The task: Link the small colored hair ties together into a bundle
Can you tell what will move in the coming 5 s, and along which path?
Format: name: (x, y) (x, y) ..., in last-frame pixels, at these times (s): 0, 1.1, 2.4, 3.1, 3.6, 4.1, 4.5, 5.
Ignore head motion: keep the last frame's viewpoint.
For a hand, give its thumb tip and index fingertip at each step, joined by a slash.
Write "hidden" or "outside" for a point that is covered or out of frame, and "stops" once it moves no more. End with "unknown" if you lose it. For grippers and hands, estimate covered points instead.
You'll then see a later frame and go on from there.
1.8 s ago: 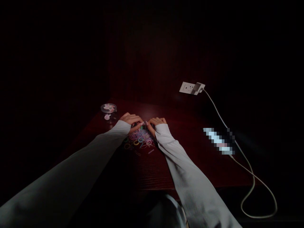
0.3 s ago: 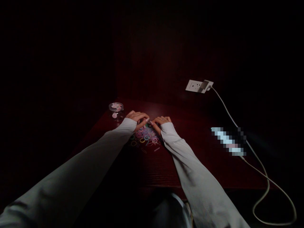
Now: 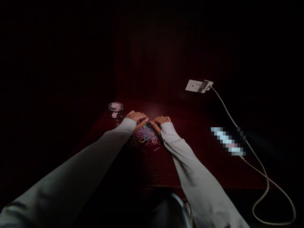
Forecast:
small pink hair tie: (149, 120) (149, 120) (154, 118) (150, 120) (150, 121) (151, 119) (152, 120) (171, 121)
right hand: (149, 121)/(149, 125) (149, 122)/(149, 125) (160, 117)/(159, 120) (150, 120)/(150, 123) (151, 119)/(151, 125) (157, 116)/(157, 122) (156, 117)/(155, 122) (173, 118)/(172, 120)

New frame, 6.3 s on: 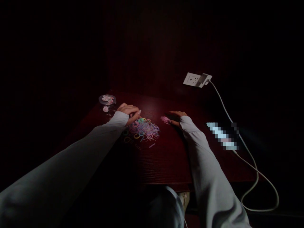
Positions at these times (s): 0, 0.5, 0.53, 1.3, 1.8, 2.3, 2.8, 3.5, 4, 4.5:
left hand: (140, 111)/(136, 118) (140, 112)/(135, 118) (140, 112)/(135, 118) (130, 102)/(128, 111) (140, 113)/(136, 116) (143, 129)/(146, 123) (142, 126)/(144, 123) (140, 118)/(142, 119) (141, 114)/(141, 118) (141, 113)/(142, 118)
right hand: (168, 120)/(167, 113) (169, 116)/(173, 127) (168, 116)/(172, 127) (151, 117)/(153, 123) (154, 125)/(155, 121) (149, 135)/(148, 122) (147, 133)/(146, 124) (146, 127)/(145, 121) (140, 133)/(141, 131) (137, 139)/(136, 137)

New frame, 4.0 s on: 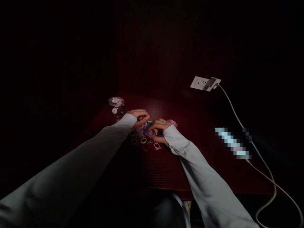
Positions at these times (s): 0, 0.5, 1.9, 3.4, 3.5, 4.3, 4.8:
small pink hair tie: hidden hidden (154, 119) (154, 118) (154, 118) (172, 115) (174, 120)
left hand: (148, 117)/(148, 120) (148, 116)/(149, 120) (151, 122)/(149, 123) (151, 118)/(149, 121) (151, 118)/(148, 121) (149, 115)/(145, 121) (145, 109)/(144, 115)
right hand: (147, 135)/(148, 133) (144, 142)/(143, 139) (152, 118)/(153, 120) (155, 117)/(155, 121) (155, 117)/(155, 121) (171, 115)/(171, 118) (174, 117)/(175, 122)

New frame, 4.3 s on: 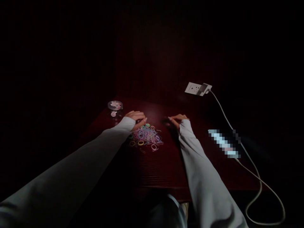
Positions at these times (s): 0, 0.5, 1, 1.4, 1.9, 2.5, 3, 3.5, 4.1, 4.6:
small pink hair tie: hidden hidden hidden hidden hidden hidden hidden hidden (151, 135) (152, 127)
left hand: (146, 118)/(142, 123) (143, 112)/(142, 118) (143, 112)/(149, 121) (137, 102)/(145, 115) (136, 103)/(129, 116) (139, 108)/(137, 120) (137, 107)/(135, 119) (143, 116)/(137, 124) (146, 122)/(140, 126) (151, 126)/(149, 126)
right hand: (167, 118)/(166, 120) (170, 120)/(170, 124) (158, 124)/(156, 127) (155, 124)/(151, 126) (158, 129)/(155, 131) (155, 141)/(152, 140) (151, 132)/(149, 132) (151, 140)/(151, 135) (150, 136)/(151, 136) (150, 128)/(151, 128)

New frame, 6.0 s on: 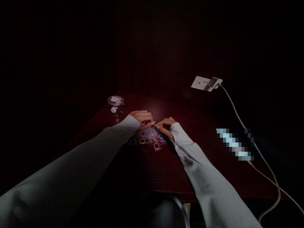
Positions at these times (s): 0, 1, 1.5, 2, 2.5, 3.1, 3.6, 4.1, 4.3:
small pink hair tie: (155, 124) (156, 124) (156, 123) (159, 118) (156, 124) (156, 124) (157, 122) (182, 113) (175, 120)
left hand: (154, 122)/(150, 125) (153, 121)/(149, 125) (152, 121)/(149, 124) (152, 121)/(150, 125) (153, 123)/(151, 125) (153, 124)/(152, 124) (153, 121)/(151, 122) (151, 119)/(148, 122) (150, 117)/(146, 122)
right hand: (153, 126)/(153, 128) (157, 123)/(156, 126) (157, 122)/(155, 125) (161, 120)/(159, 121) (157, 123)/(156, 123) (156, 124)/(155, 126) (158, 121)/(156, 124) (183, 113)/(182, 114) (176, 118)/(176, 120)

